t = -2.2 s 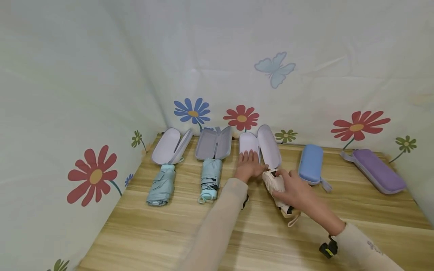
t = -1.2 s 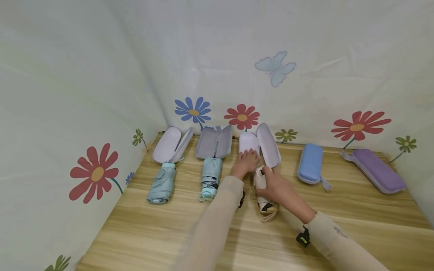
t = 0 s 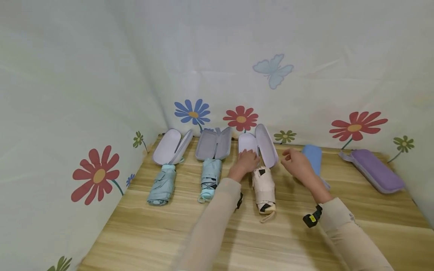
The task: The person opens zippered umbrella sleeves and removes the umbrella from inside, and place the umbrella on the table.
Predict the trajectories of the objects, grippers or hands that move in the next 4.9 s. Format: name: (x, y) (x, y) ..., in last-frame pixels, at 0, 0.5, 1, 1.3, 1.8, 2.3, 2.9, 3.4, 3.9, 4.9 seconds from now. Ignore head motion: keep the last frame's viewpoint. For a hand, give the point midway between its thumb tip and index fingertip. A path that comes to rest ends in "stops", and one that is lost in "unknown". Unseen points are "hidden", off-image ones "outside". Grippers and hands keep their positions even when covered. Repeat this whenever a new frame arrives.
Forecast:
beige folded umbrella: (264, 190) (264, 190) (264, 191) (262, 190) (252, 190) (245, 189) stops
left hand: (253, 155) (255, 158) (268, 176) (268, 181) (255, 180) (252, 178) (300, 179) (306, 172) (307, 173) (309, 171)
right hand: (277, 156) (275, 168) (284, 170) (291, 168) (295, 169) (302, 165) (327, 172) (323, 179) (320, 179) (315, 176)

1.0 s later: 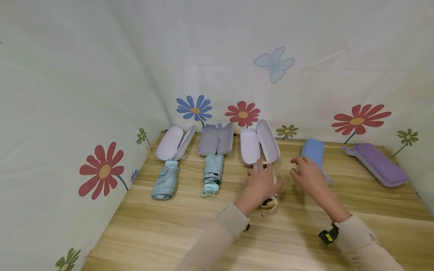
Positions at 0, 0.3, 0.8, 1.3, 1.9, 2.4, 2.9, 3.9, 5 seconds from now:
beige folded umbrella: (267, 185) (265, 185) (254, 185) (247, 184) stops
left hand: (270, 170) (270, 175) (257, 175) (254, 173) (302, 173) (308, 166) (310, 167) (312, 165) (321, 161)
right hand: (285, 165) (293, 162) (297, 163) (304, 159) (329, 165) (326, 173) (322, 173) (317, 170) (335, 159)

